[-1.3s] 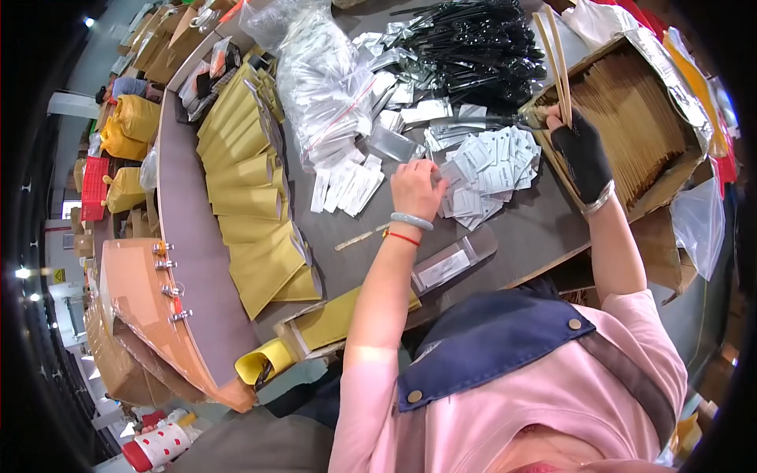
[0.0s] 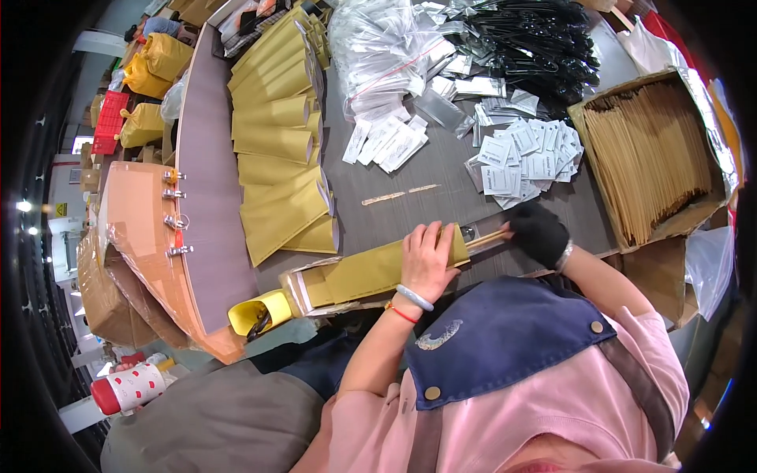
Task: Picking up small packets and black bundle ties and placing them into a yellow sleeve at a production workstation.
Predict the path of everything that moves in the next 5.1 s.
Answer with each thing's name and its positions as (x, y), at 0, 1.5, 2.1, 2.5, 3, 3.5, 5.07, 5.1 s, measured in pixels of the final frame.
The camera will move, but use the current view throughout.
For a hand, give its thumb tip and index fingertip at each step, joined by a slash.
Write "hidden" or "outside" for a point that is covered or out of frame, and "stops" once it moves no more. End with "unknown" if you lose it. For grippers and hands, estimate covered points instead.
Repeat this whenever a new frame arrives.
long metal scoop: (487, 234) (492, 239) (473, 245) (483, 240) stops
yellow paper sleeve: (390, 266) (284, 234) stops
pair of wooden sticks: hidden hidden hidden hidden hidden hidden (547, 39) (576, 48)
bunch of narrow white packets: (393, 142) (393, 142) (393, 138) (399, 163) stops
small white and silver packets: hidden hidden hidden hidden (440, 129) (435, 126) (471, 249) (471, 249)
left hand: (456, 269)/(453, 226) (435, 255)/(395, 228) (397, 150)/(384, 131) (379, 175)/(369, 161) (434, 128)/(438, 124) (451, 133)/(448, 122) (462, 229)/(463, 212) (458, 245)/(459, 227)
right hand: (506, 238)/(503, 226) (520, 254)/(514, 216) (508, 224)/(509, 197) (549, 202)/(553, 180) (562, 204)/(569, 183) (654, 181)/(663, 173) (578, 76)/(580, 75) (587, 81)/(588, 81)

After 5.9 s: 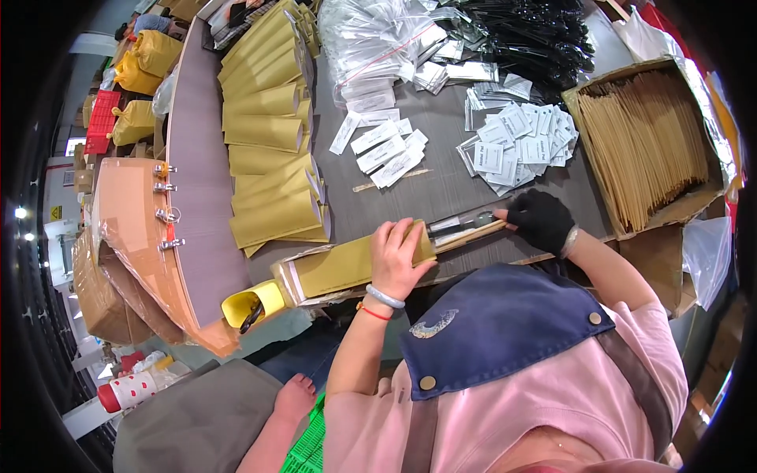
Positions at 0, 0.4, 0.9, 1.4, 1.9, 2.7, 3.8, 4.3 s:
long metal scoop: (471, 227) (480, 227) (491, 227) (501, 227) (487, 217) (489, 214) (477, 207) (477, 209)
yellow paper sleeve: (363, 260) (392, 244) (384, 249) (275, 220) (271, 175) (271, 169) stops
yellow paper sleeve: hidden hidden hidden (376, 256) (376, 256) (376, 256) (353, 248) (347, 251)
left hand: (430, 263)/(420, 225) (460, 244)/(457, 204) (463, 230)/(468, 222) (340, 226)/(321, 184) (335, 177)/(292, 141) (397, 216)/(397, 174) (422, 242)/(422, 215) (432, 222)/(415, 199)
right hand: (513, 225)/(499, 215) (482, 227)/(482, 218) (485, 236)/(479, 206) (525, 227)/(530, 192) (506, 239)/(514, 205) (506, 235)/(520, 202) (449, 211)/(440, 171) (410, 220)/(393, 184)

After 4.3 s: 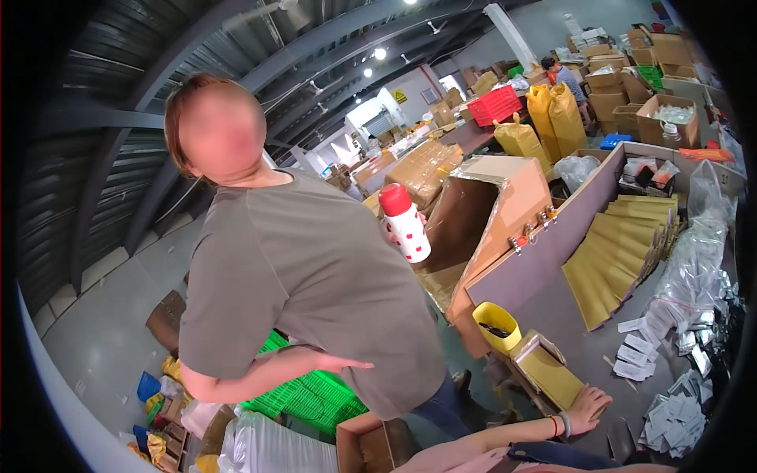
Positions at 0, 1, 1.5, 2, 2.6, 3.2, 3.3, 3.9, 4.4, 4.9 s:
long metal scoop: (620, 440) (619, 442) (617, 442) (609, 439) (597, 427) (616, 441) stops
yellow paper sleeve: (554, 378) (558, 383) (573, 385) (580, 384) (591, 367) (611, 374) stops
stack of silver packets: hidden hidden hidden hidden (702, 359) (702, 359) (702, 359) (700, 359) (653, 385) (654, 380)
small white and silver packets: hidden hidden hidden hidden hidden hidden hidden hidden (633, 363) (635, 397)
left hand: (594, 424)/(607, 401) (596, 417)/(606, 396) (591, 417)/(598, 399) (594, 418)/(602, 393) (593, 424)/(609, 393) (623, 377)/(633, 362) (620, 379)/(629, 364) (620, 374)/(624, 366) (620, 372)/(617, 368) (651, 375)/(661, 355)
right hand: (598, 404)/(616, 378) (588, 439)/(605, 414) (604, 466)/(632, 452) (603, 466)/(629, 447) (589, 444)/(611, 422) (685, 397)/(697, 388) (681, 403)/(696, 393) (697, 376)/(698, 376) (647, 417)/(661, 403) unknown

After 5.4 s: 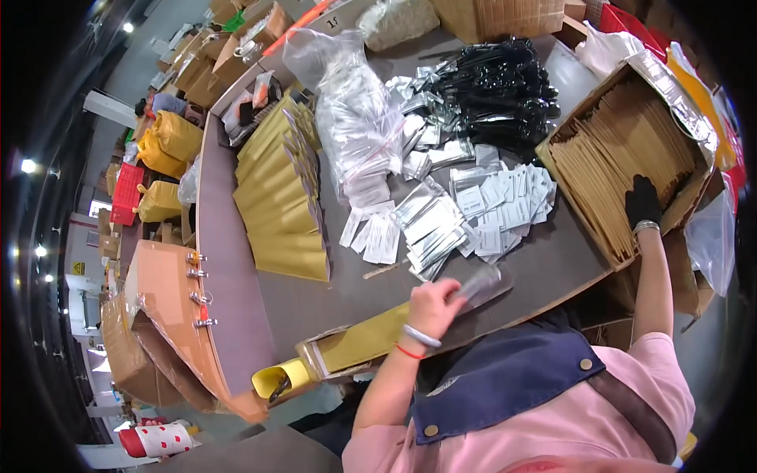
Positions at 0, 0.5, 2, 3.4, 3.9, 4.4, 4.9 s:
yellow paper sleeve: (378, 333) (378, 333) (378, 333) (380, 340) (367, 373) (367, 373) (373, 362)
pair of wooden sticks: hidden (610, 112) (511, 150) hidden hidden hidden (471, 289)
left hand: (464, 300)/(457, 284) (473, 238)/(466, 210) (458, 317)/(446, 291) (457, 319)/(440, 284) (172, 408)/(127, 438) (451, 318)/(431, 284) (457, 321)/(443, 291)
right hand: (632, 193)/(635, 179) (627, 174)/(629, 163) (530, 211)/(529, 211) (474, 299)/(466, 294) (244, 371)/(205, 382) (480, 294)/(467, 277) (474, 277)/(464, 264)

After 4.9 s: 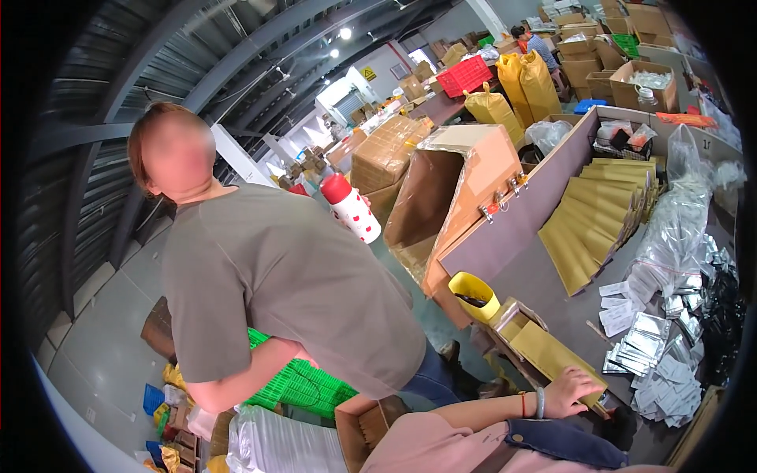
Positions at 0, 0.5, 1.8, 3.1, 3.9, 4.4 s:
long metal scoop: hidden hidden hidden (628, 412) (611, 408) (588, 397)
yellow paper sleeve: (554, 359) (551, 360) (556, 357) (536, 284) stops
left hand: (581, 410)/(603, 386) (573, 403)/(596, 377) (589, 407)/(599, 405) (561, 309)/(570, 308) (578, 391)/(581, 355) (580, 387)/(585, 352)
right hand: (610, 407)/(617, 394) (610, 409)/(617, 399) (601, 424)/(622, 405) (615, 443)/(643, 426) (608, 442)/(635, 418) (582, 413)/(603, 390)

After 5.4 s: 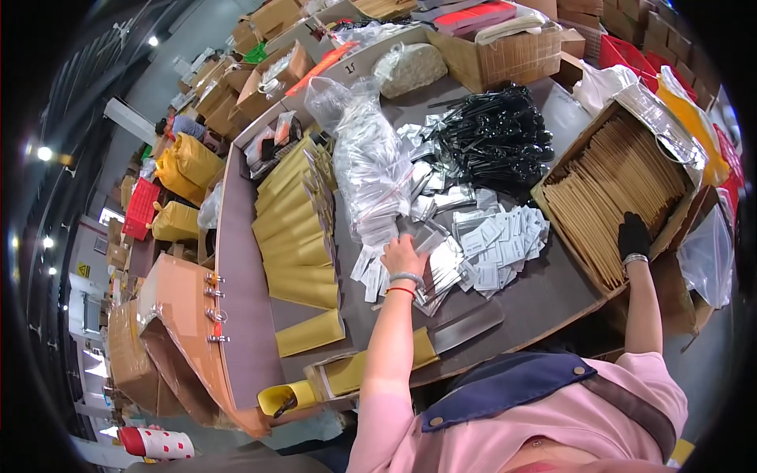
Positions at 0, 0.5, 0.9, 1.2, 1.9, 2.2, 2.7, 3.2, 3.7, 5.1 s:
long metal scoop: (467, 328) (467, 328) (467, 328) (467, 328) (467, 328) (467, 328) (467, 328) (467, 328) (475, 299) (476, 321)
yellow paper sleeve: (364, 367) (364, 367) (364, 367) (364, 367) (364, 367) (364, 367) (377, 358) (400, 346) (319, 317) (309, 303)
pair of wooden sticks: hidden (545, 144) (467, 156) (466, 152) (511, 200) (485, 258) (472, 328) hidden hidden hidden
wrapped black utensil: hidden hidden hidden hidden (492, 271) (468, 315) (466, 319) hidden hidden hidden
small white and silver packets: (423, 241) (469, 324) (469, 324) (469, 324) (469, 324) (469, 324) (469, 324) hidden hidden hidden
square white sachet: hidden hidden hidden (476, 239) (456, 326) hidden hidden hidden hidden hidden
left hand: (421, 251)/(411, 241) (462, 320)/(458, 302) (467, 274)/(459, 258) (478, 251)/(468, 228) (461, 341)/(451, 319) (458, 355)/(460, 337) (444, 357)/(431, 325) (460, 342)/(461, 308) (383, 326)/(378, 308) (424, 250)/(411, 242)
right hand: (623, 223)/(626, 217) (577, 182)/(578, 173) (503, 160)/(501, 149) (508, 156)/(508, 154) (526, 251)/(529, 253) (501, 296)/(503, 298) (511, 314)/(498, 305) (468, 334)/(464, 316) (504, 309)/(500, 275) (629, 212)/(633, 202)

